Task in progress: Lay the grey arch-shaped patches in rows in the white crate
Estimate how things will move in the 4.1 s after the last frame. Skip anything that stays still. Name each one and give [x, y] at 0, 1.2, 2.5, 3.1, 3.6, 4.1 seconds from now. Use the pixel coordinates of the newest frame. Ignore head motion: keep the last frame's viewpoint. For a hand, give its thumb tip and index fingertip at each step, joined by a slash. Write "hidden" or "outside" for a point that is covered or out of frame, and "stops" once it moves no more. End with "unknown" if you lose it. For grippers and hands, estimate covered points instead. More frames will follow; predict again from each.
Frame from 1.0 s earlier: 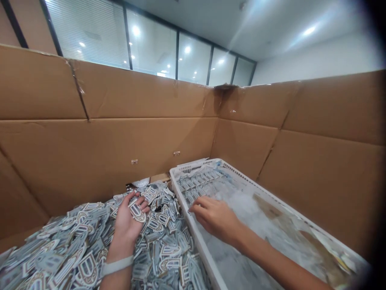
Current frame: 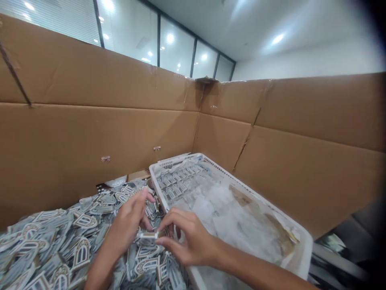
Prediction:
grey arch-shaped patch: [148, 236] [191, 183] [182, 187] stops
grey arch-shaped patch: hidden hidden [143, 206] [176, 192] [162, 209] [148, 227]
left hand: [148, 191]/[153, 201] [44, 200]/[77, 202] [132, 183]/[147, 190] [144, 187]/[155, 187] [116, 185]/[129, 184] [72, 190]/[91, 189]
right hand: [157, 244]/[159, 232] [192, 185]/[191, 188] [159, 222]/[151, 218] [181, 192]/[180, 193] [157, 231]/[158, 231] [162, 254]/[152, 235]

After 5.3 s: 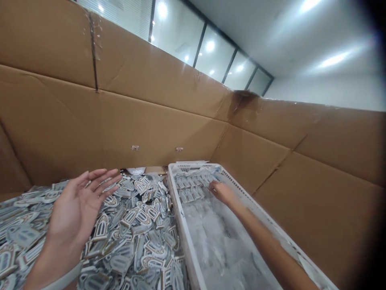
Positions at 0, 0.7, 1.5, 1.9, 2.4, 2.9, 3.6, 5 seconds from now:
left hand: [93, 170]/[103, 174] [89, 170]/[99, 173] [161, 198]/[159, 193] [170, 198]/[162, 197] [170, 194]/[163, 196] [169, 200]/[168, 196] [172, 201]/[167, 195] [199, 215]/[190, 224]
right hand: [215, 189]/[210, 190] [214, 190]/[207, 190] [196, 244]/[185, 250] [197, 247]/[187, 252] [199, 247]/[189, 253] [196, 249]/[188, 254] [195, 249]/[187, 254] [201, 233]/[201, 229]

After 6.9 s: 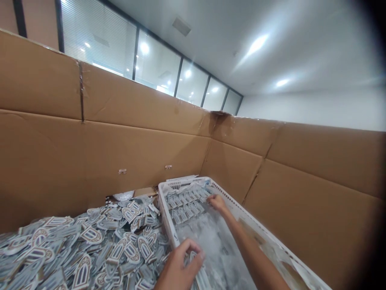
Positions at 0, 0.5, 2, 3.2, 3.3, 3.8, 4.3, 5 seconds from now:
grey arch-shaped patch: [207, 201] [204, 204] [197, 206] stops
grey arch-shaped patch: hidden hidden [174, 244] [208, 205] [209, 204] [206, 204] [202, 204] [202, 204]
grey arch-shaped patch: hidden hidden hidden [163, 253] [163, 254] [163, 256] [162, 256] [218, 193]
left hand: [203, 252]/[200, 256] [203, 251]/[200, 256] [174, 225]/[175, 231] [167, 220]/[169, 229] [167, 221]/[170, 230] [167, 220]/[170, 228] [169, 222]/[172, 226] [177, 225]/[178, 233]
right hand: [206, 196]/[208, 197] [203, 197]/[206, 197] [180, 267]/[176, 264] unknown

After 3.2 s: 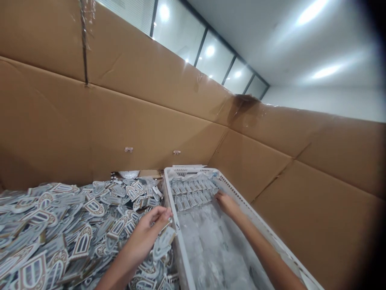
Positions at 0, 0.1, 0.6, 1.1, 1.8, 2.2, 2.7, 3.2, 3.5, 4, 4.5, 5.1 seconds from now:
grey arch-shaped patch: [164, 242] [163, 243] [163, 244] [165, 243] [226, 187] [219, 184] [216, 192] stops
grey arch-shaped patch: hidden hidden hidden hidden [169, 252] [159, 239] [160, 241] [166, 248] [168, 253] [196, 227] [184, 227] [196, 209]
grey arch-shaped patch: hidden hidden hidden hidden hidden hidden hidden hidden hidden [164, 250] [167, 239] hidden
left hand: [172, 210]/[173, 218] [172, 210]/[173, 218] [172, 209]/[173, 216] [174, 212]/[176, 216] [182, 217]/[182, 223] [170, 209]/[171, 215] [172, 209]/[172, 216] [178, 218]/[177, 220] [177, 218]/[173, 219] [174, 219]/[177, 231] [179, 216]/[173, 218] unknown

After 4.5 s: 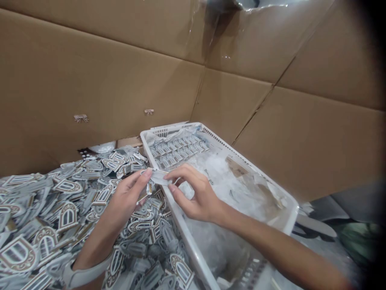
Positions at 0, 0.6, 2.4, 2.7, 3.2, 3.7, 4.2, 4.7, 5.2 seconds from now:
grey arch-shaped patch: [160, 177] [170, 159] hidden [168, 177] stops
grey arch-shaped patch: [147, 192] hidden [145, 193] [145, 203] [178, 168] [175, 175] stops
right hand: [173, 187]/[165, 179] [177, 173]/[178, 170] [165, 186]/[156, 179] [156, 201]/[153, 198] [182, 168]/[182, 169] [178, 177]/[176, 181] [182, 177]/[175, 180] unknown

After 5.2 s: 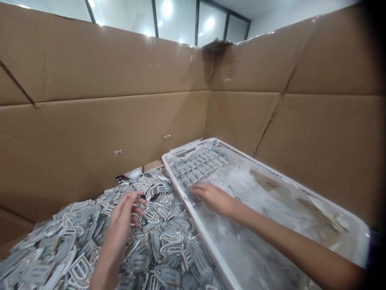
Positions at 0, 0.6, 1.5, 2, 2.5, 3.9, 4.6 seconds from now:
left hand: [138, 191]/[142, 193] [176, 223]/[172, 204] outside outside outside outside outside
right hand: [202, 195]/[188, 194] [190, 214]/[179, 218] [192, 216]/[184, 223] [190, 217]/[183, 223] [190, 216]/[184, 222] [191, 219]/[183, 224] [191, 219]/[184, 226]

